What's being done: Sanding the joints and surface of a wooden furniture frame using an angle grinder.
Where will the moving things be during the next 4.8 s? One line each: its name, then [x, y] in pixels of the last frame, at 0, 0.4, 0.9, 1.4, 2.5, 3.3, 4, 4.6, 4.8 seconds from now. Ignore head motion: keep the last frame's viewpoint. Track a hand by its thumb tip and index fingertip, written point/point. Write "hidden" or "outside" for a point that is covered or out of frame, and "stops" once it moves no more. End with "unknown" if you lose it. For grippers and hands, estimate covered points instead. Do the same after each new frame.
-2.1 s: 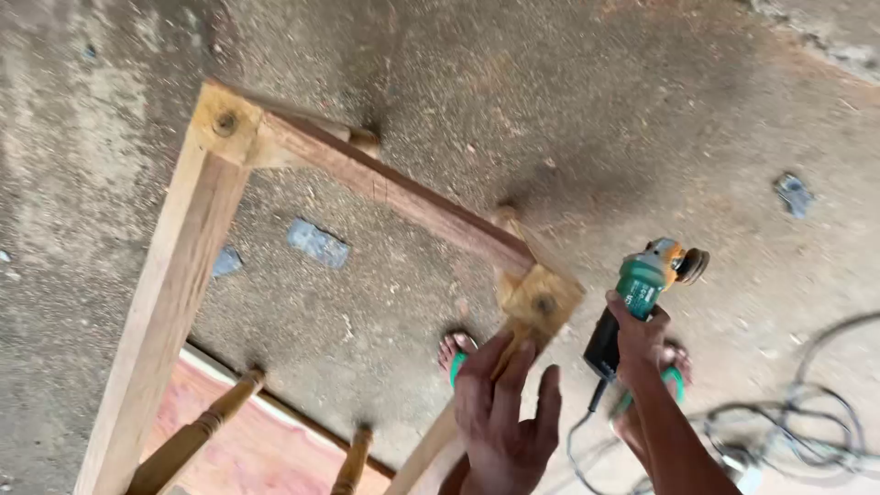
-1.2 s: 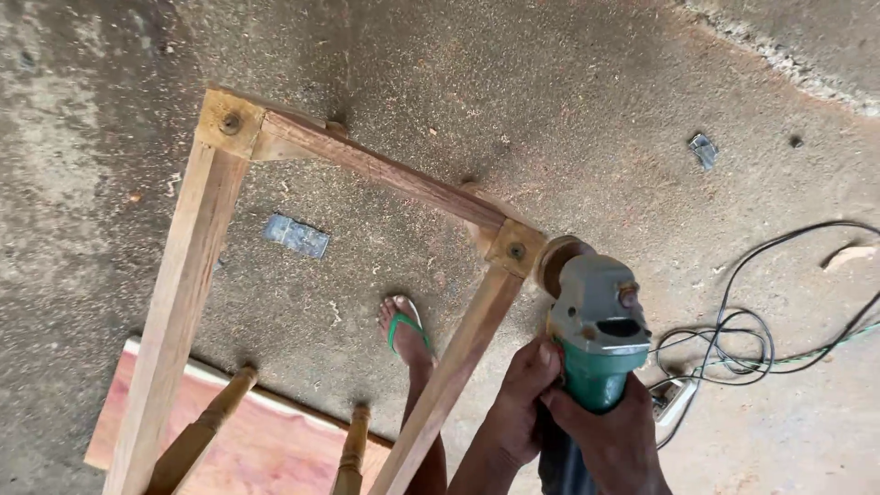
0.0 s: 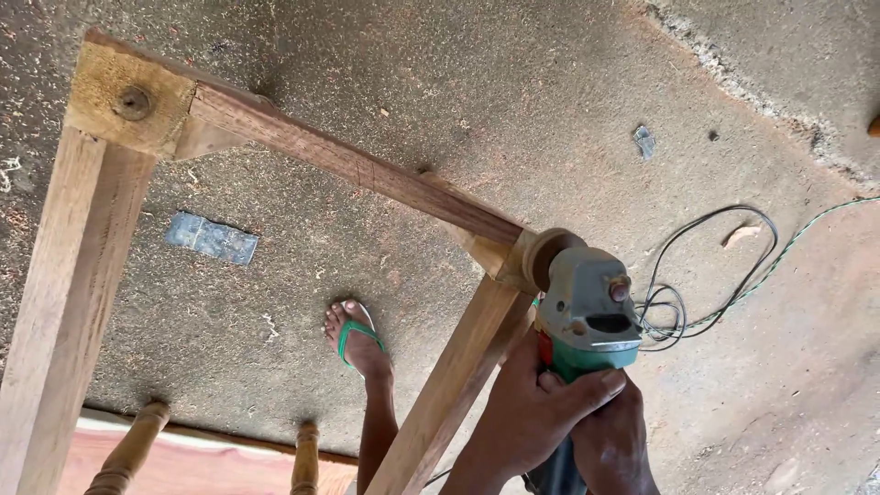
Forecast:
green angle grinder: [584, 344] [578, 339] [573, 337] [579, 335] [574, 348] [573, 349] [608, 354] [569, 362] [575, 359]
left hand: [611, 378]/[585, 321] [606, 373]/[582, 327] [601, 365]/[575, 319] [611, 365]/[586, 320] [600, 377]/[572, 317] [599, 379]/[580, 324] [635, 384]/[612, 322] [597, 394]/[572, 343] [603, 390]/[585, 334]
right hand: [550, 381]/[557, 375] [543, 374]/[549, 360] [541, 374]/[549, 356] [545, 372]/[552, 350] [539, 389]/[544, 368] [543, 388]/[546, 362] [570, 387]/[576, 379] [538, 402]/[546, 371] [541, 400]/[550, 371]

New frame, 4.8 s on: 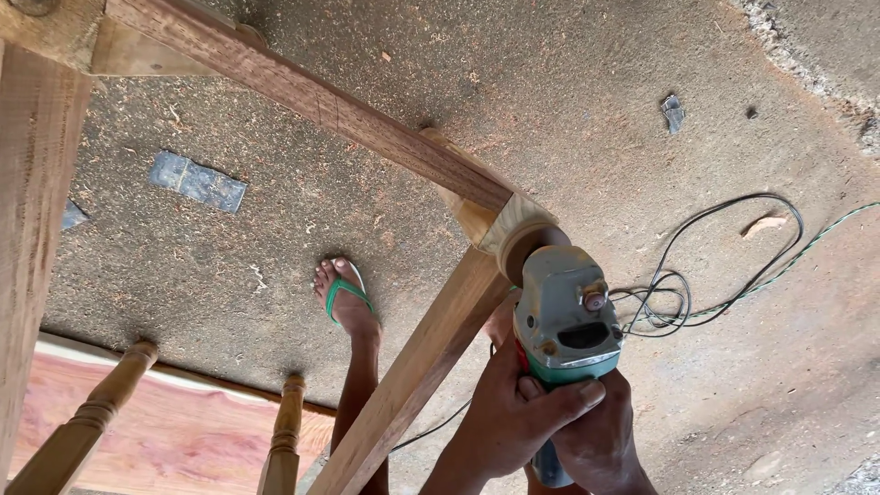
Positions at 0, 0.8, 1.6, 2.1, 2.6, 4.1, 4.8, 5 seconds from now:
green angle grinder: [567, 352] [585, 337] [594, 328] [617, 339] [563, 340] [551, 350] [582, 344] [617, 346]
left hand: [592, 391]/[580, 327] [617, 375]/[597, 316] [632, 362]/[600, 293] [655, 381]/[632, 314] [596, 378]/[568, 315] [578, 391]/[561, 327] [612, 397]/[592, 314] [653, 417]/[600, 299]
right hand: [525, 389]/[538, 360] [541, 375]/[548, 353] [548, 364]/[554, 346] [561, 374]/[573, 361] [526, 381]/[535, 355] [514, 387]/[535, 345] [551, 374]/[584, 336] [547, 365]/[590, 326]

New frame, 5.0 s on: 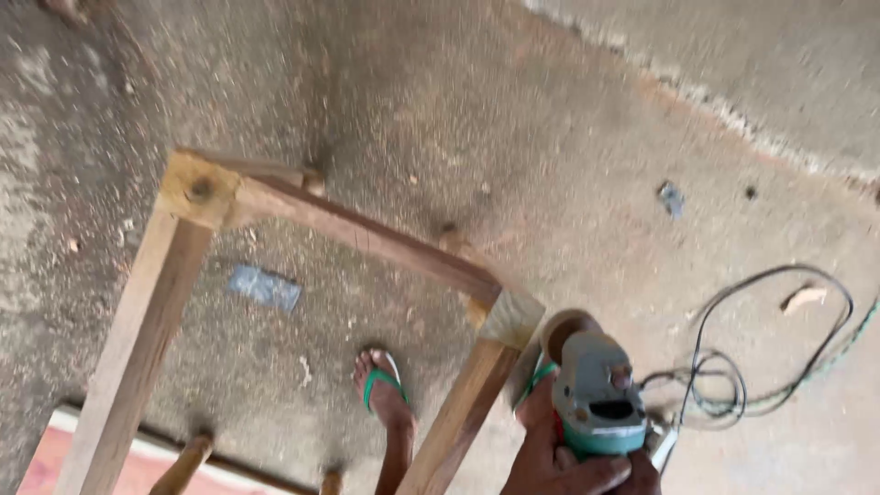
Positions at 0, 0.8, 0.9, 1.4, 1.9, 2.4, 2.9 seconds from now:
green angle grinder: [598, 412] [564, 412] [566, 414] [588, 413] [606, 410] [585, 393] [610, 374]
left hand: [612, 466]/[578, 373] [583, 452]/[572, 389] [586, 455]/[573, 389] [605, 454]/[581, 382] [638, 452]/[604, 383] [614, 430]/[595, 373] [633, 421]/[609, 357]
right hand: [546, 431]/[583, 397] [547, 437]/[583, 420] [557, 435]/[587, 422] [561, 448]/[596, 422] unknown

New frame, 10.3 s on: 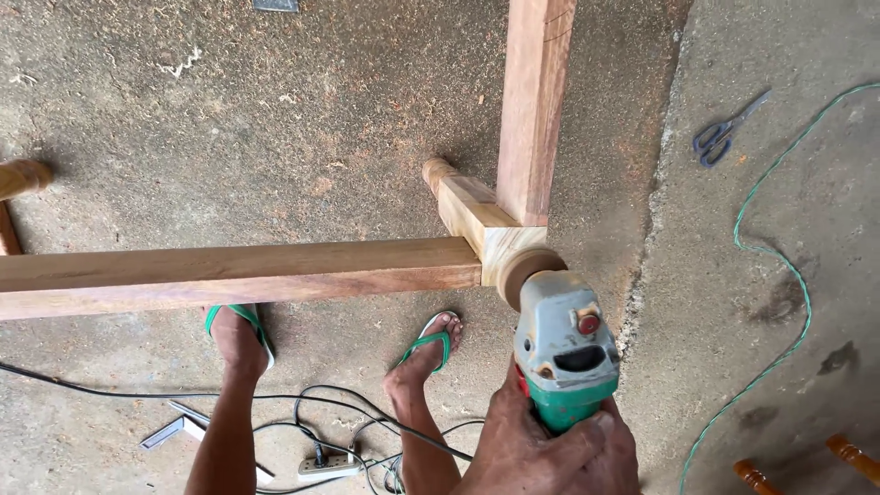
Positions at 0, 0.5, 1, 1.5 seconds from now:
green angle grinder: [565, 375] [537, 375] [575, 382] [554, 368]
right hand: [548, 488]/[553, 464] [444, 363]/[456, 352] [445, 320]/[450, 314] [537, 437]/[553, 380]

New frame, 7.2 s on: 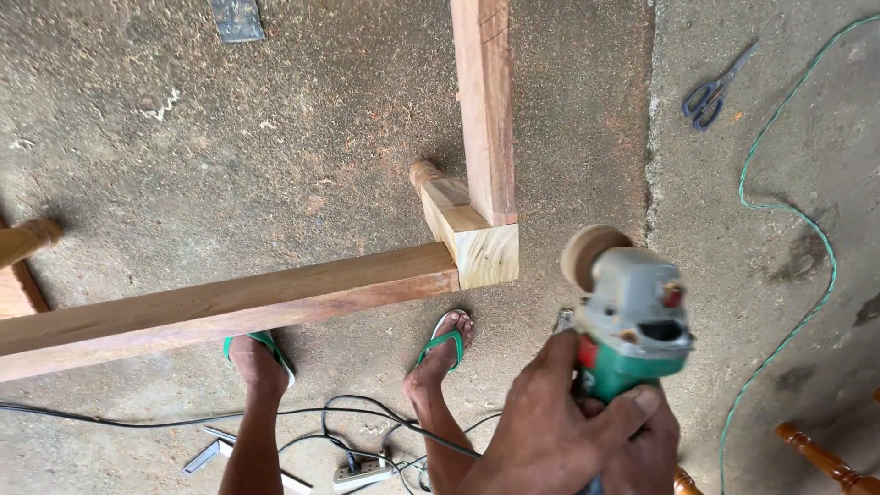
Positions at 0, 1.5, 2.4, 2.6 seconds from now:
green angle grinder: [626, 346] [552, 355] [537, 345] [555, 338]
left hand: [247, 316]/[250, 303] [250, 316]/[238, 305] [234, 313]/[220, 303] [231, 317]/[217, 308]

